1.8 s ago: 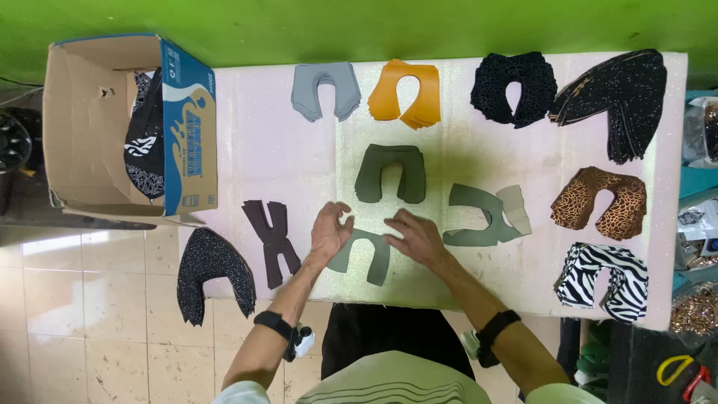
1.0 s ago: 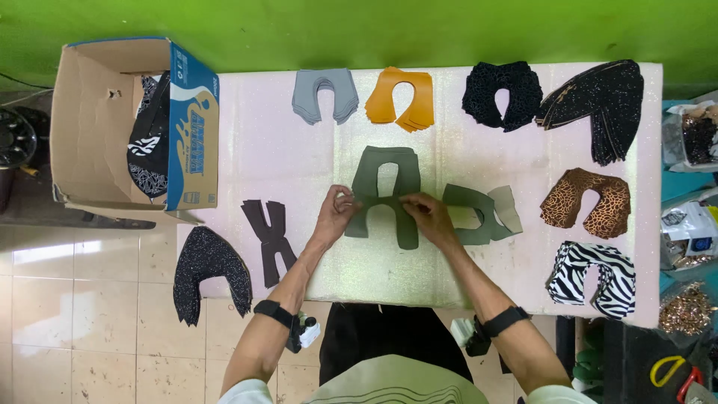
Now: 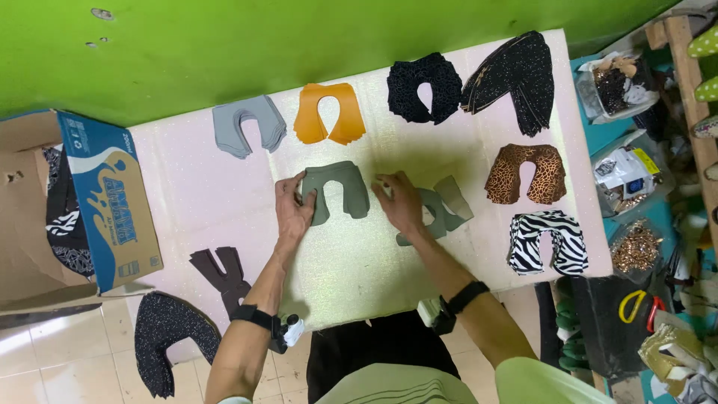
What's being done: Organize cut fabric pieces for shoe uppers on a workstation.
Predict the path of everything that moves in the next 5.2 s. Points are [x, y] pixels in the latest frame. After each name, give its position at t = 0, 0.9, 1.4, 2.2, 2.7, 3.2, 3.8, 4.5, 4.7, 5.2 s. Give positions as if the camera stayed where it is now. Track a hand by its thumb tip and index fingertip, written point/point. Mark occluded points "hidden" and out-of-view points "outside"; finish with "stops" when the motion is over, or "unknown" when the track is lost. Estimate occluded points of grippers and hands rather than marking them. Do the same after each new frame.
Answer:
olive green U-shaped piece: [432, 214] [362, 239] [335, 252] [335, 252] [328, 248] [321, 249] [353, 248] [355, 254] stops
olive green piece with beige underside: [451, 202] [451, 202] [451, 202] [367, 238] [329, 243] [321, 247] [363, 274] hidden hidden hidden
left hand: [314, 194]/[305, 173] [348, 238]/[347, 230] [305, 255]/[296, 242] [369, 258]/[360, 222] [312, 249]/[307, 243] [299, 255]/[282, 239] [350, 265]/[342, 255] [343, 277]/[346, 271] [344, 275]/[349, 276] [347, 275]/[351, 277]
right hand: [372, 188]/[377, 178] [371, 238]/[368, 230] [358, 237]/[360, 226] [381, 236]/[371, 228] [351, 249]/[345, 240] [335, 247]/[334, 222] [377, 264]/[381, 256] [352, 294]/[358, 277] [347, 295]/[356, 276] [354, 288]/[358, 280]

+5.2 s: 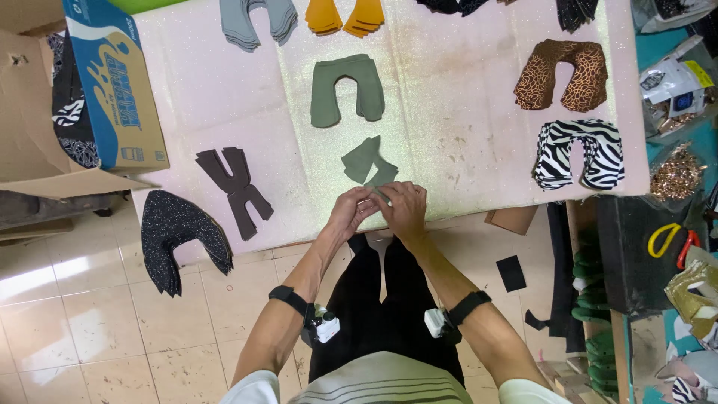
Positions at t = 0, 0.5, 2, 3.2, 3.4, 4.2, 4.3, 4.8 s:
olive green U-shaped piece: [372, 166] [372, 168] [375, 162] [373, 170] [373, 172] [376, 182] stops
left hand: [368, 188]/[372, 191] [372, 192]/[375, 189] [369, 190]/[375, 184] [373, 187]/[379, 187] [366, 178]/[381, 186] [354, 218]/[359, 213] [356, 221]/[364, 214] [364, 218]/[362, 202]
right hand: [376, 197]/[380, 189] [380, 199]/[389, 196] [378, 189]/[383, 187] [382, 183]/[391, 191] [385, 188]/[375, 181] [363, 226]/[365, 218] [361, 225]/[376, 215] [384, 213]/[384, 209]

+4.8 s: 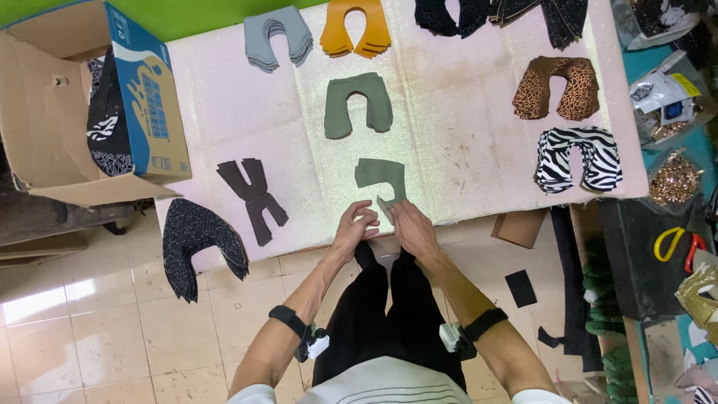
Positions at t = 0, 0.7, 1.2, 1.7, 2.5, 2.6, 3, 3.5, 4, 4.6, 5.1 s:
olive green U-shaped piece: [385, 182] [387, 185] [386, 183] [387, 183] [390, 183] [391, 184] [390, 184] [391, 186] [389, 187] [388, 185] [389, 200]
left hand: [373, 216]/[371, 203] [380, 213]/[376, 193] [384, 201]/[386, 201] [386, 192]/[393, 205] [391, 209]/[393, 189] [396, 198]/[389, 208] [393, 202]/[385, 210] [395, 201]/[388, 220] [386, 218]/[370, 216] [379, 193]/[364, 201] [388, 193]/[406, 159]
right hand: [393, 210]/[393, 207] [401, 206]/[399, 202] [394, 209]/[401, 204] [398, 210]/[397, 206] [401, 211]/[403, 204] [403, 210]/[404, 202] [397, 213]/[405, 200] [400, 198]/[402, 199] [403, 199]/[407, 191] [400, 192]/[410, 190] [396, 197]/[405, 189]

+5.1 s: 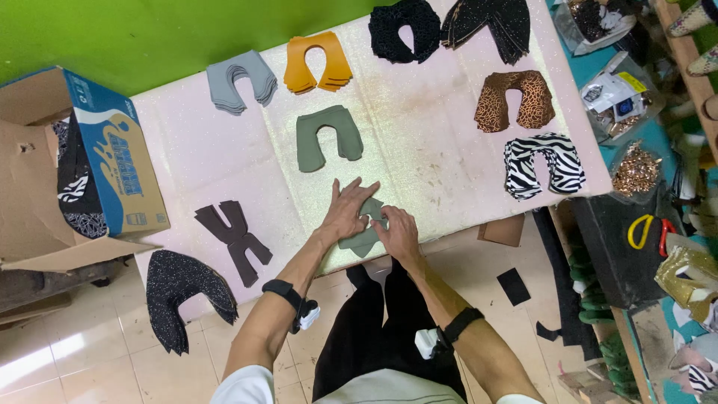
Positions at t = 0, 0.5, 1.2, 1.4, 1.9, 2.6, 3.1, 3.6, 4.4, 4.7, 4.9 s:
olive green U-shaped piece: [366, 227] [378, 215] [355, 218] [354, 222] [346, 220] [346, 212] stops
left hand: [364, 220]/[377, 185] [366, 236]/[349, 187] [336, 228]/[338, 203] [337, 231]/[337, 213] [322, 227]/[316, 207] [330, 228]/[319, 220] [328, 231]/[325, 223] [323, 232]/[323, 223] [328, 164]/[295, 134] [329, 144]/[310, 106] [321, 139]/[314, 123]
right hand: [372, 223]/[381, 214] [378, 219]/[366, 216] [361, 213]/[355, 202] [364, 215]/[359, 211] [361, 211]/[356, 205] [364, 219]/[374, 206] [360, 209]/[364, 206] [363, 203]/[366, 200] [341, 147]/[347, 122] [332, 138]/[328, 106] [325, 132]/[326, 112]

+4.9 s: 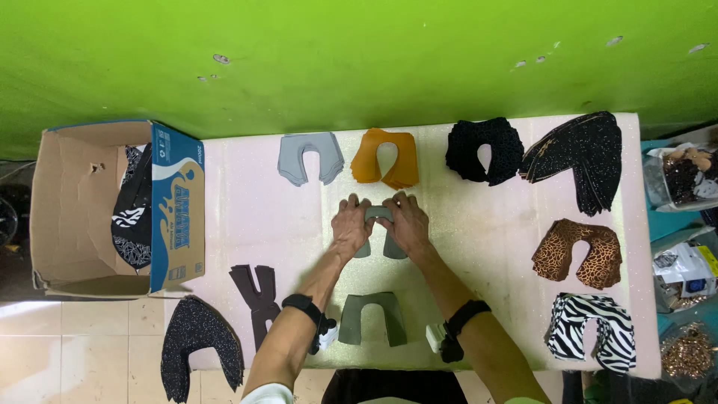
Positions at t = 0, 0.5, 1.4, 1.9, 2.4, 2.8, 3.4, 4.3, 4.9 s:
stack of olive green U-shaped pieces: [379, 215] [373, 226] [372, 303] [372, 303] [370, 294] [372, 296] [329, 282] [230, 171] [220, 156]
left hand: [371, 223]/[369, 205] [372, 236]/[356, 223] [351, 317]/[346, 284] [355, 313]/[348, 292] [354, 300]/[340, 285] [364, 302]/[348, 289] [319, 291]/[316, 270] [222, 183]/[227, 173] [228, 176]/[218, 159]
right hand: [378, 222]/[385, 204] [378, 234]/[390, 213] [394, 314]/[399, 280] [389, 312]/[393, 285] [388, 295]/[401, 279] [386, 297]/[402, 285] [353, 273]/[346, 272] [258, 189]/[248, 174] [253, 185]/[252, 162]

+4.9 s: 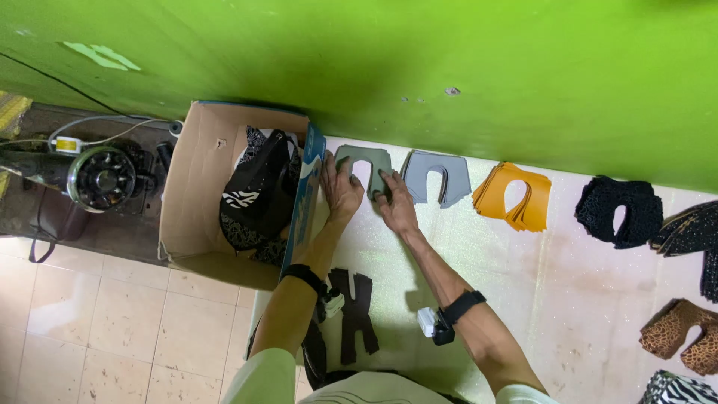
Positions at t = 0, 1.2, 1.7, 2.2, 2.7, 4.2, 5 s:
stack of dark brown X-shaped pieces: [355, 313] [359, 305] [369, 305] [359, 243] [344, 236] stops
stack of black glitter pointed pieces: [313, 348] [313, 348] [313, 348] [313, 348] [287, 341] [487, 363] [531, 364]
left hand: [352, 178]/[348, 158] [370, 308]/[345, 303] [374, 306]/[344, 276] [360, 265]/[338, 235] [275, 334]/[252, 318] [461, 369]/[461, 317] [493, 357]/[479, 337]
right hand: [380, 197]/[384, 172] [395, 340]/[391, 321] [378, 298]/[377, 290] [366, 246]/[363, 229] [344, 283]/[342, 280] [484, 362]/[486, 318] [510, 380]/[528, 317]

